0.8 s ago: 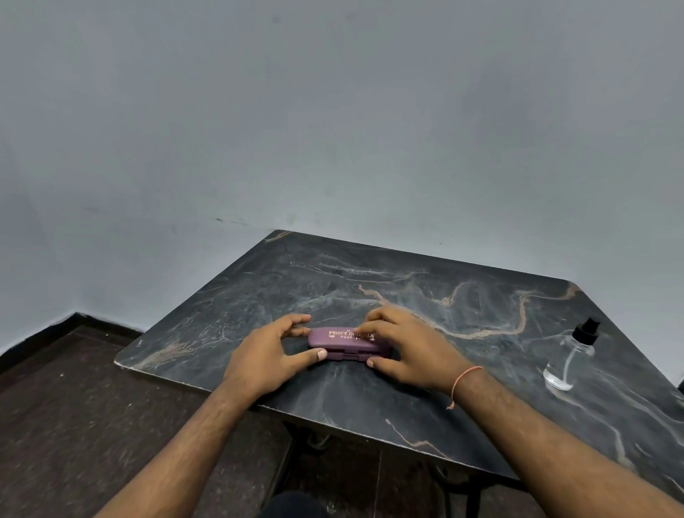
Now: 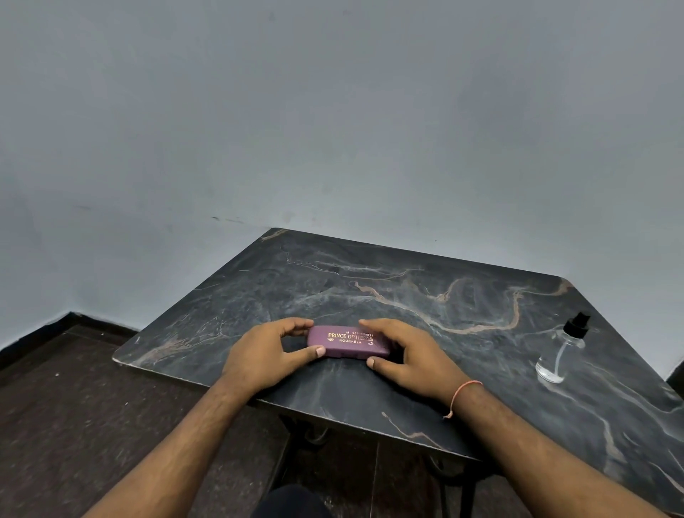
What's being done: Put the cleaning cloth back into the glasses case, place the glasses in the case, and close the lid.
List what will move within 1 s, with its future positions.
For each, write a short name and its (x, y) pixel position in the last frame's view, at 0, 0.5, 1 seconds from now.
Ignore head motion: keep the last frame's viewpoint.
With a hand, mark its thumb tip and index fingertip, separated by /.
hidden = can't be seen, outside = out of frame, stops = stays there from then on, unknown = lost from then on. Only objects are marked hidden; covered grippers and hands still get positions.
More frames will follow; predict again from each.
purple glasses case: (348, 342) (399, 354) (420, 359)
left hand: (323, 346)/(312, 317) (369, 356)/(359, 324) (391, 361)/(372, 322)
right hand: (370, 361)/(360, 323) (424, 379)/(425, 324) (440, 390)/(455, 329)

